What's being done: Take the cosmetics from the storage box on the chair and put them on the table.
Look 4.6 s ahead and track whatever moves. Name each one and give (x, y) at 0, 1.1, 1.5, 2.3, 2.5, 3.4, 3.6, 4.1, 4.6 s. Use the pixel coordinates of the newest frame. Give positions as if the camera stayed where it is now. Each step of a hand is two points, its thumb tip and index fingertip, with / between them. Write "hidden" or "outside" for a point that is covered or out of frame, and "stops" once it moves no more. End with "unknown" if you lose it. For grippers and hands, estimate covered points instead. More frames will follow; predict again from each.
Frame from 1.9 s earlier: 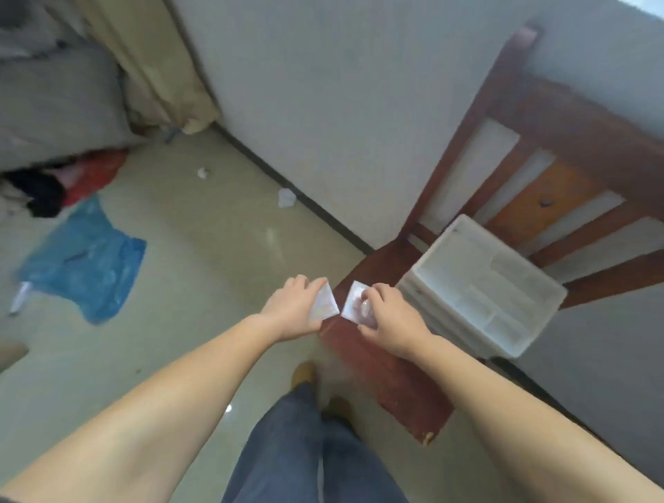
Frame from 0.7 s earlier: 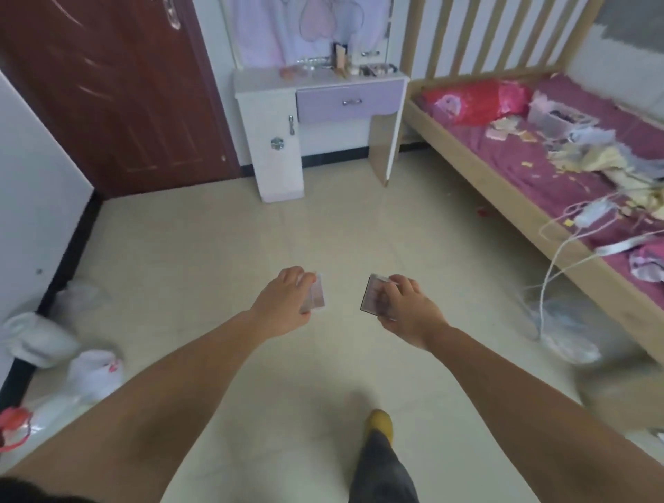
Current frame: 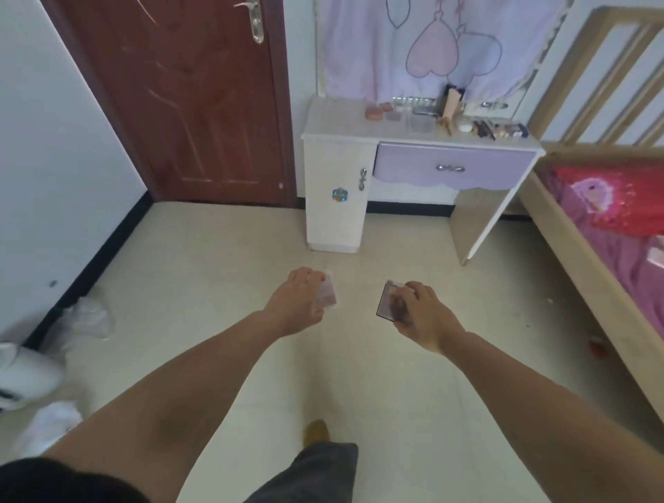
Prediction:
white nine-pan eyeshadow palette: (324, 291) (366, 123) (367, 126) hidden hidden hidden hidden hidden hidden
dark nine-pan eyeshadow palette: (393, 302) (391, 123) (388, 127) hidden hidden hidden hidden hidden hidden
left hand: (321, 306)/(321, 275) (366, 126)/(367, 117) (364, 128)/(369, 123) (468, 99)/(475, 107) (492, 152)/(510, 157) outside outside unknown
right hand: (397, 321)/(396, 290) (393, 129)/(393, 120) (390, 130)/(388, 124) (484, 112)/(500, 113) (497, 167)/(520, 179) outside outside unknown

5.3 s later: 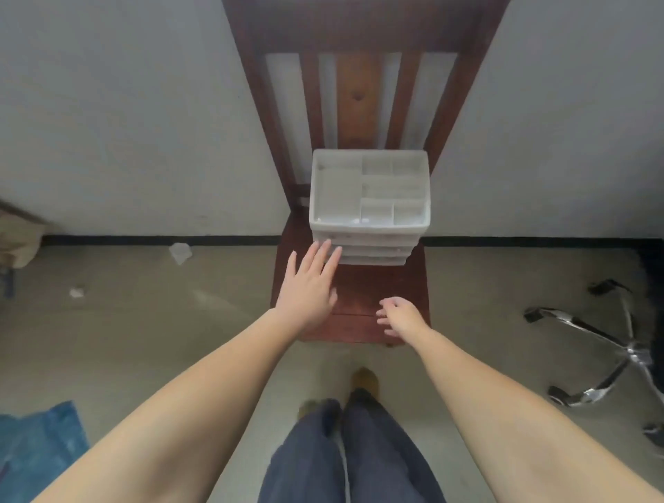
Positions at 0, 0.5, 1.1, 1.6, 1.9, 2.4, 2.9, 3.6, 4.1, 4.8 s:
clear plastic drawer: (368, 260) (364, 261) (364, 285) (361, 282) (361, 282) (361, 282) (358, 272) (357, 254) (364, 255) hidden
tan rectangular makeup palette: hidden hidden (348, 261) (348, 271) (348, 276) (340, 335) (334, 309) (339, 289) (270, 307) outside
silver mirrored compact: hidden hidden (376, 259) (372, 264) (371, 272) (384, 321) (379, 305) (379, 283) (303, 274) outside
left hand: (333, 284)/(336, 242) (323, 260)/(336, 226) (324, 259)/(337, 226) (346, 284)/(348, 259) (342, 287)/(352, 256) (348, 336)/(342, 316) (342, 316)/(335, 290) (344, 298)/(339, 261) (279, 325)/(256, 291) outside
right hand: (385, 302)/(376, 307) (368, 262)/(362, 256) (364, 317)/(360, 306) (370, 283)/(371, 258) (369, 289)/(368, 258) (376, 330)/(376, 315) (372, 314)/(376, 294) (373, 295)/(379, 262) (313, 296)/(309, 269) outside

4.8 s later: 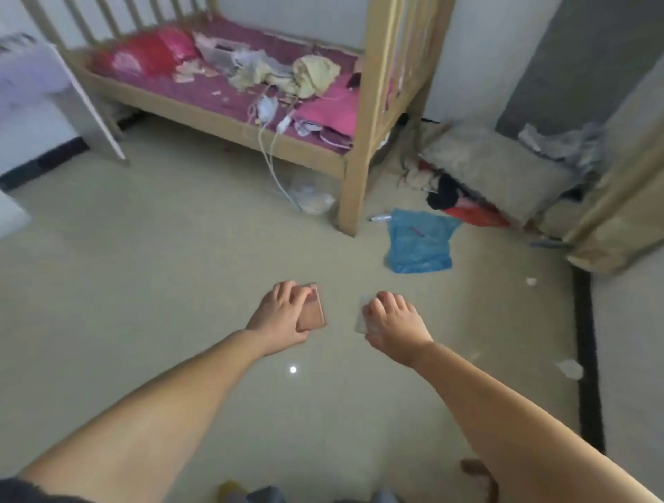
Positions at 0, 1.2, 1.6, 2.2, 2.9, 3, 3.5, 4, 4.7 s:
tan rectangular makeup palette: (308, 308) outside outside outside outside outside outside outside outside
silver mirrored compact: (369, 316) outside outside outside outside outside stops
left hand: (308, 331)/(307, 288) outside outside outside outside outside outside outside outside
right hand: (367, 337)/(372, 308) outside outside outside outside outside outside outside outside

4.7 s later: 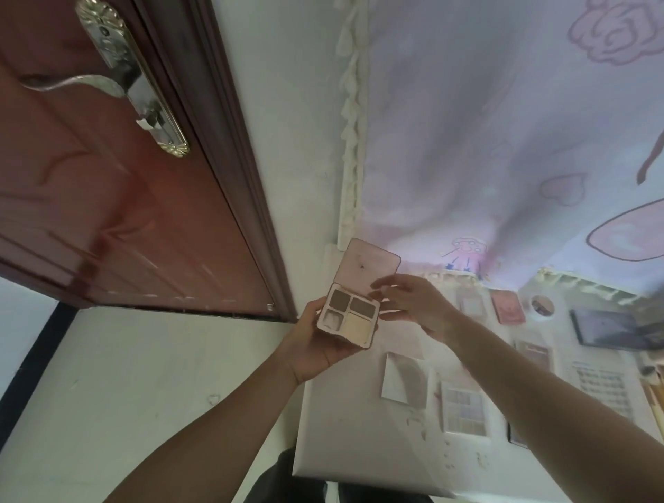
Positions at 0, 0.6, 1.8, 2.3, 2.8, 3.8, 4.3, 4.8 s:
white nine-pan eyeshadow palette: (463, 410) (463, 410) (463, 410) (463, 410) (463, 410) (463, 410) (458, 409) (433, 401)
tan rectangular makeup palette: (350, 314) (349, 288) (350, 281) stops
silver mirrored compact: (405, 380) (405, 380) (367, 344) (356, 345) (352, 354) (340, 343) stops
left hand: (338, 300)/(365, 306) (326, 284)/(341, 290) (354, 324)/(388, 342) (355, 317)/(377, 326) (343, 328)/(377, 351) (321, 351)/(316, 333) (422, 399)/(427, 385) (433, 381)/(446, 398)
right hand: (382, 291)/(372, 288) (371, 262)/(365, 267) (359, 372)/(369, 346) (336, 363)/(347, 339) (355, 325)/(356, 320) (340, 285)/(338, 286) (444, 416)/(439, 387) (428, 415)/(427, 373)

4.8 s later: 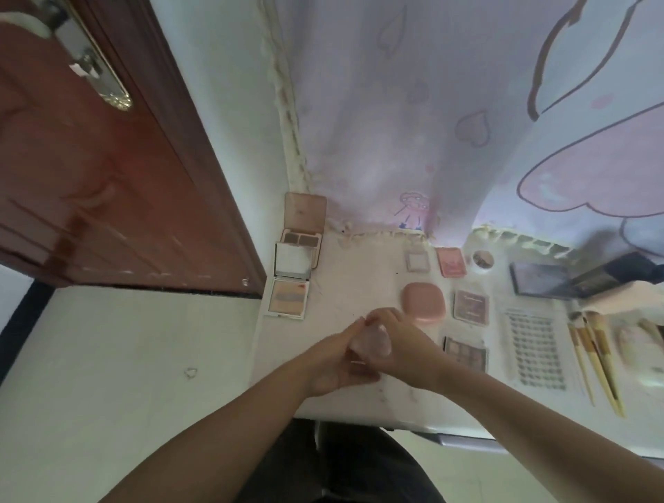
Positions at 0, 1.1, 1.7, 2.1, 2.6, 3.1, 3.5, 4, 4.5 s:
white nine-pan eyeshadow palette: (369, 342) (272, 357) stops
rounded pink powder compact: (422, 302) (422, 302) (418, 303) (414, 305) (385, 270) (360, 266) (343, 248) stops
small white single eyeshadow: (417, 260) (417, 260) (417, 260) (417, 260) (417, 260) (417, 260) (417, 260) (415, 255) (402, 274)
left hand: (367, 322)/(382, 340) (246, 358)/(253, 347) (339, 324)/(350, 313) (399, 304)/(413, 308) (370, 258)/(400, 269) (342, 270)/(358, 274) (338, 254)/(343, 251) (380, 280)/(387, 279) (382, 273)/(395, 277)
right hand: (358, 350)/(363, 316) (274, 298)/(273, 316) (382, 285)/(375, 287) (415, 317)/(408, 286) (392, 278)/(394, 253) (364, 217)/(364, 225) (347, 208)/(349, 217) (412, 257)/(409, 251) (399, 275)/(402, 269)

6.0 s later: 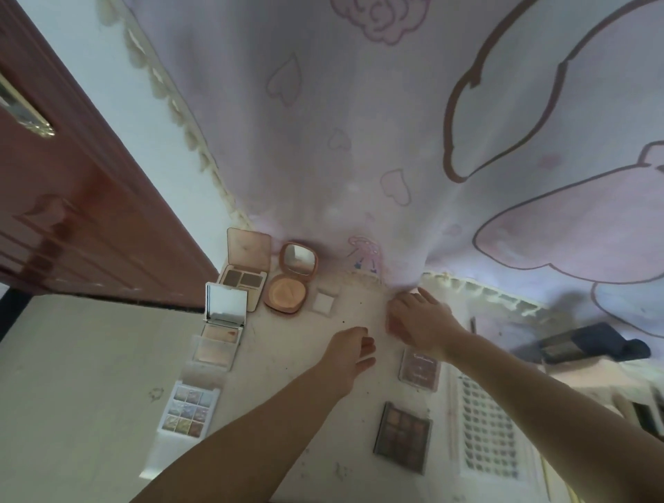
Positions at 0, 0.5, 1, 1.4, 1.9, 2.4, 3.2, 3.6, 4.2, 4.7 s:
dark nine-pan eyeshadow palette: (403, 437) (403, 437) (403, 437) (403, 437) (403, 437) (403, 437) (403, 437) (403, 437) (401, 437) (348, 406)
small pink two-tone blush: (398, 315) (351, 341) (351, 316) (349, 309) stops
square four-pan mauve eyeshadow palette: (419, 368) (419, 368) (419, 368) (419, 368) (408, 366) (295, 380) (272, 359) (265, 346) stops
left hand: (364, 331)/(372, 334) (341, 327)/(360, 339) (339, 325)/(347, 327) (339, 327)/(345, 330) (383, 356)/(396, 364) (289, 353)/(314, 367) (259, 364)/(271, 370) (241, 363)/(253, 361) (356, 409)/(365, 410) (334, 395)/(362, 406)
right hand: (388, 325)/(389, 307) (357, 329)/(355, 320) (364, 273)/(360, 282) (368, 279)/(369, 273) (392, 375)/(399, 360) (291, 366)/(293, 351) (288, 306)/(287, 314) (270, 303)/(279, 310) (385, 430)/(388, 400) (329, 435)/(342, 402)

